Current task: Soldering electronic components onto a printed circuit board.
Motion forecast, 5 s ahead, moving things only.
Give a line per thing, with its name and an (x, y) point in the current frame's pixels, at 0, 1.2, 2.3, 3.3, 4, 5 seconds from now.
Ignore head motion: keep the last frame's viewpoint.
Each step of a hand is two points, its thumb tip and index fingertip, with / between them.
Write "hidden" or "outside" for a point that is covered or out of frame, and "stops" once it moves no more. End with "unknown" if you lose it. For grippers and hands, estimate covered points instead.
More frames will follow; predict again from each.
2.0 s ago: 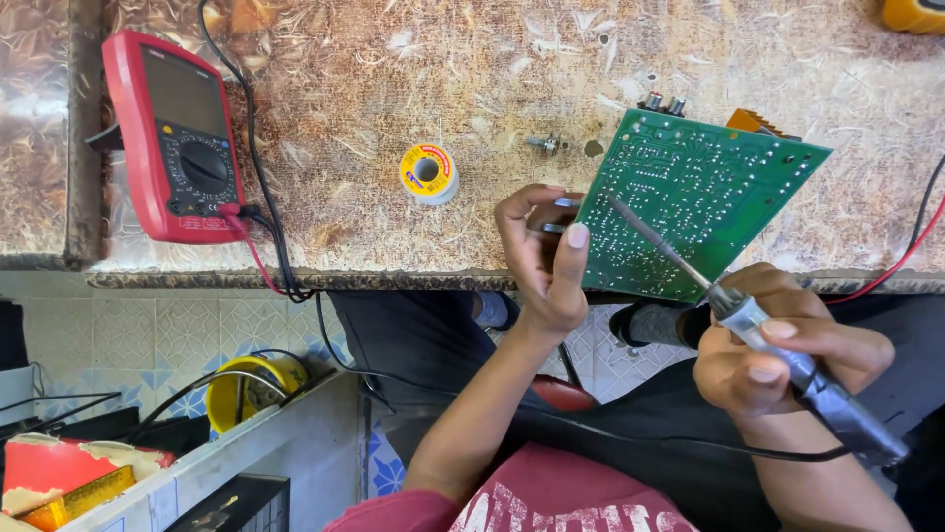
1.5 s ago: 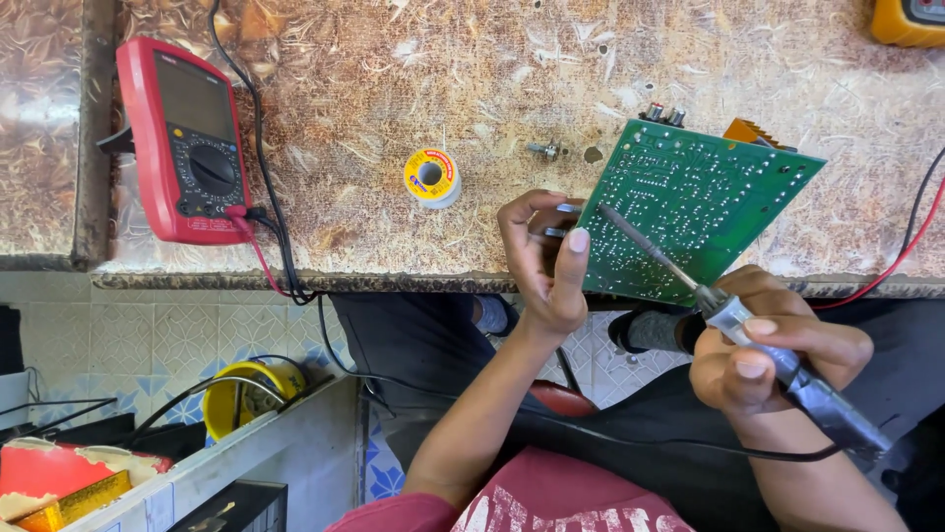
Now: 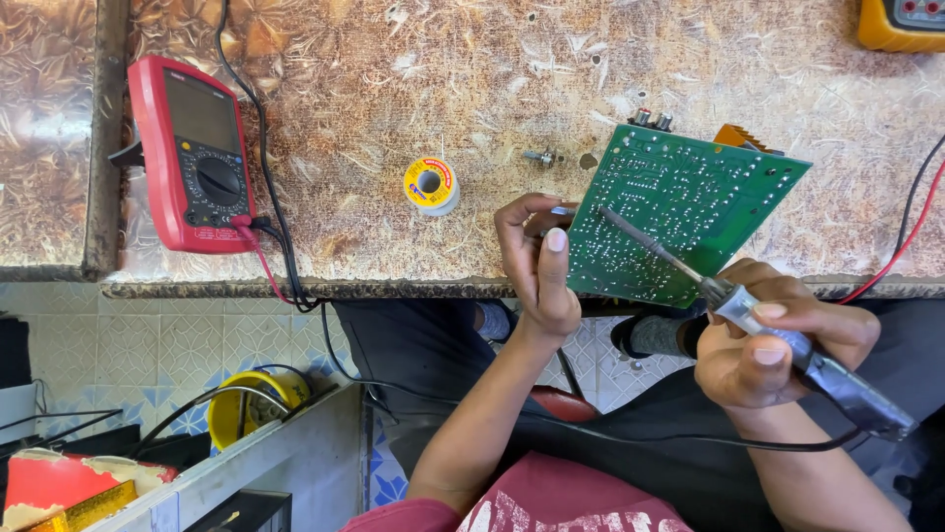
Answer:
soldering iron with gray and black handle: (747, 313) (799, 161) (730, 329) (741, 325) (748, 319) (734, 323)
right hand: (773, 341)/(787, 315) (789, 152)/(790, 135) (761, 364)/(762, 337) (778, 358)/(780, 332) (781, 351)/(789, 325) (763, 358)/(767, 331)

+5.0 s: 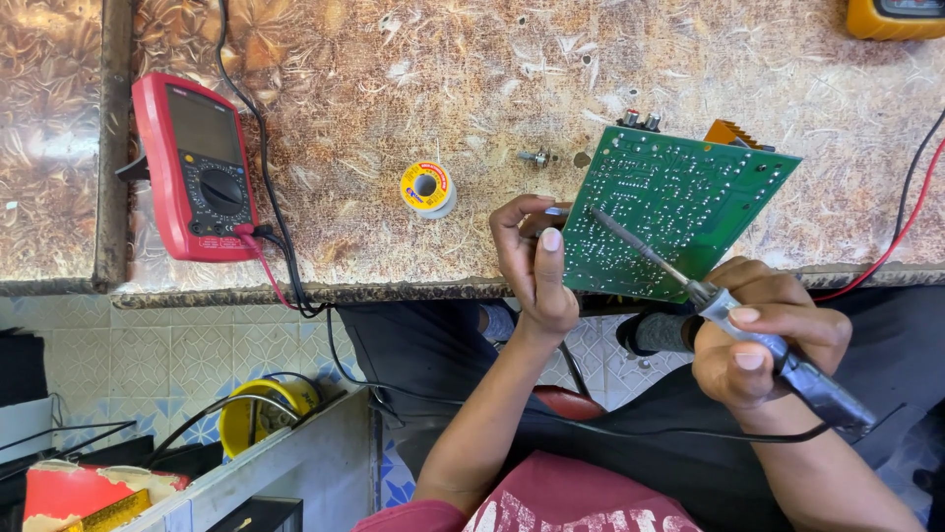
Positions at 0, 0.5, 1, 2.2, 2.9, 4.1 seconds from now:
soldering iron with gray and black handle: (725, 313) (722, 315) (717, 312) (801, 146) (789, 141) (711, 324)
right hand: (754, 346)/(758, 320) (751, 350)/(755, 323) (740, 345)/(742, 318) (785, 148)/(793, 126) (773, 158)/(773, 131) (728, 353)/(755, 332)

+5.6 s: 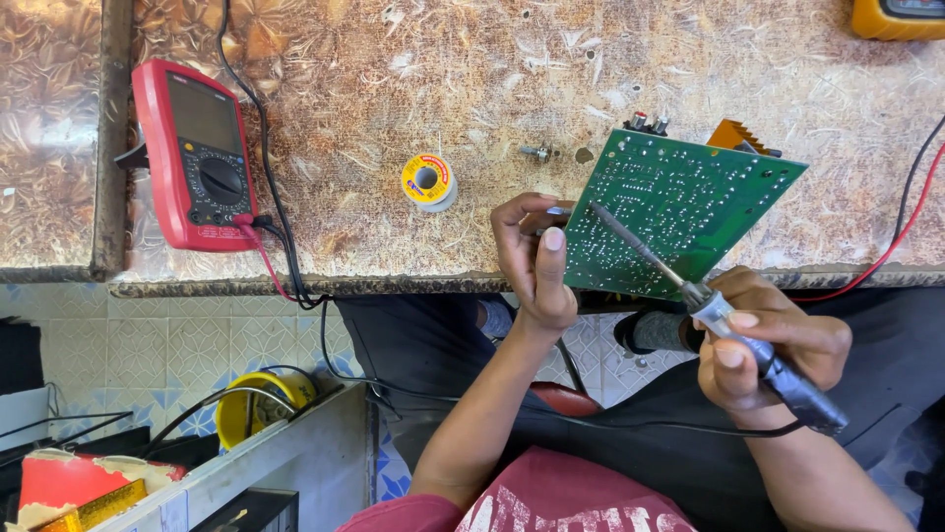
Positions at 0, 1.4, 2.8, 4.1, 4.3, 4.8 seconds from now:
green printed circuit board: (670, 211) (671, 211) (671, 211) (645, 195) stops
soldering iron with gray and black handle: (716, 316) (725, 317) (722, 315) (868, 219) (835, 219) (770, 194)
left hand: (554, 235)/(546, 203) (555, 235)/(547, 204) (555, 232)/(548, 204) (536, 218)/(534, 193) stops
right hand: (734, 345)/(751, 321) (744, 346)/(765, 325) (743, 343)/(756, 320) (820, 260)/(849, 228) (793, 273)/(828, 226) (753, 205)/(751, 185)

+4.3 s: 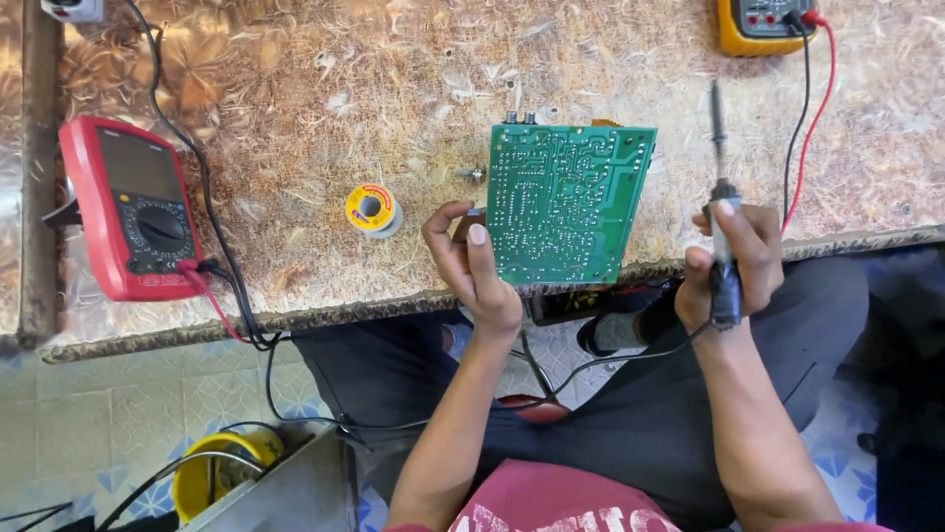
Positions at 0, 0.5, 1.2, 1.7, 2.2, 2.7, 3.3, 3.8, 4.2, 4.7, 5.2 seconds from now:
soldering iron with gray and black handle: (723, 205) (676, 192) (776, 273) (678, 251) (654, 252) (654, 257) (652, 254) (644, 256) stops
right hand: (699, 256)/(720, 212) (665, 203)/(659, 185) (780, 352)/(737, 321) (731, 261)/(698, 266) (694, 261)/(676, 254) (691, 275)/(678, 258) (685, 268)/(678, 253) (674, 269)/(684, 245) (671, 270)/(678, 249) stops

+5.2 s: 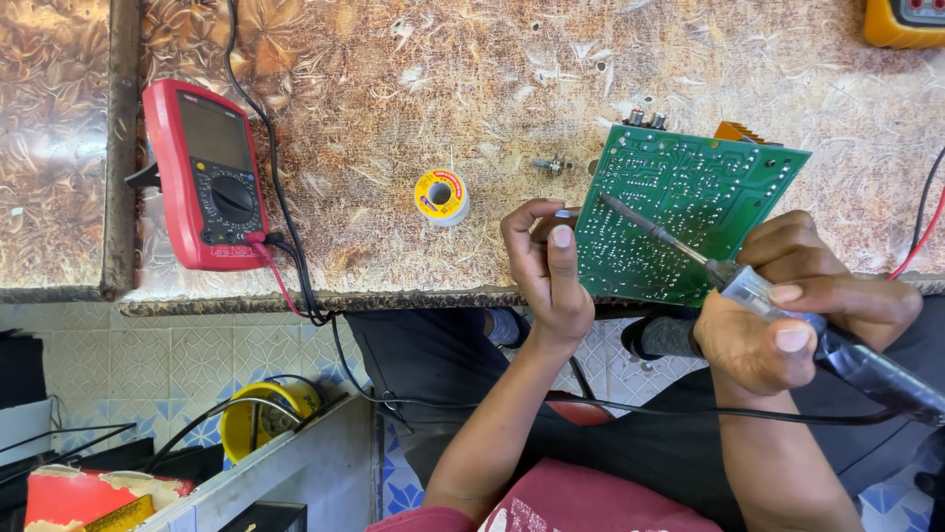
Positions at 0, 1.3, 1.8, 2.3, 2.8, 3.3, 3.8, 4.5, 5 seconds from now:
soldering iron with gray and black handle: (756, 296) (765, 284) (767, 288) (766, 286) (762, 283) (771, 284) (768, 285) (778, 281) (776, 282)
right hand: (790, 323)/(802, 293) (809, 306)/(818, 282) (810, 314)/(816, 283) (807, 312)/(820, 279) (803, 309)/(816, 280) (817, 308)/(828, 279) (812, 312)/(833, 280) (815, 300)/(818, 278) (818, 304)/(823, 279)

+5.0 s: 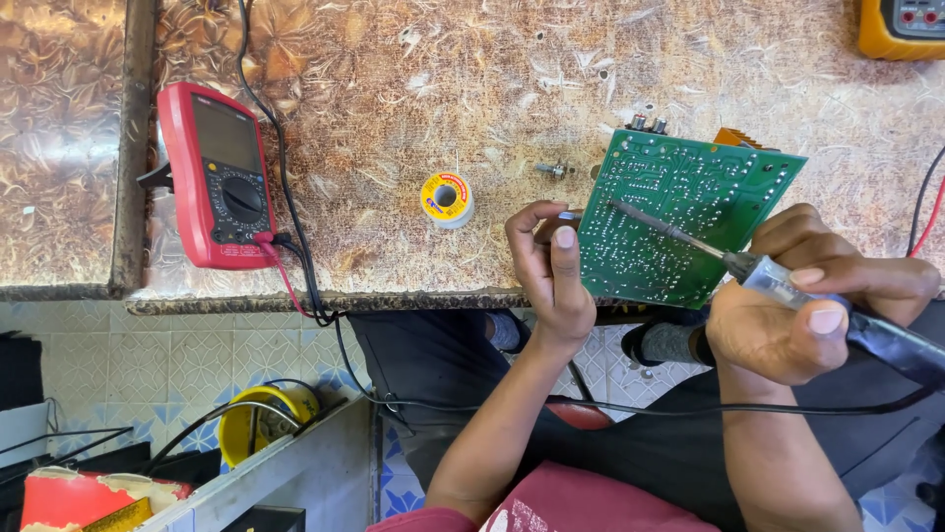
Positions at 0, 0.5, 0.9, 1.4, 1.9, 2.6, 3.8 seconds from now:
green printed circuit board: (679, 214) (679, 214) (679, 213) (679, 215) (679, 214) (655, 201) (654, 203)
soldering iron with gray and black handle: (775, 282) (771, 279) (778, 279) (773, 282) (769, 280) (940, 254) (801, 316)
left hand: (563, 233)/(561, 211) (563, 234)/(561, 211) (564, 234)/(560, 210) (566, 234)/(561, 211) (563, 233)/(561, 211) (546, 220)/(546, 202) (543, 221)/(542, 200)
right hand: (815, 302)/(820, 280) (815, 306)/(822, 280) (816, 298)/(827, 277) (818, 307)/(825, 280) (814, 304)/(824, 279) (911, 295)/(935, 287) (746, 344)/(768, 318)

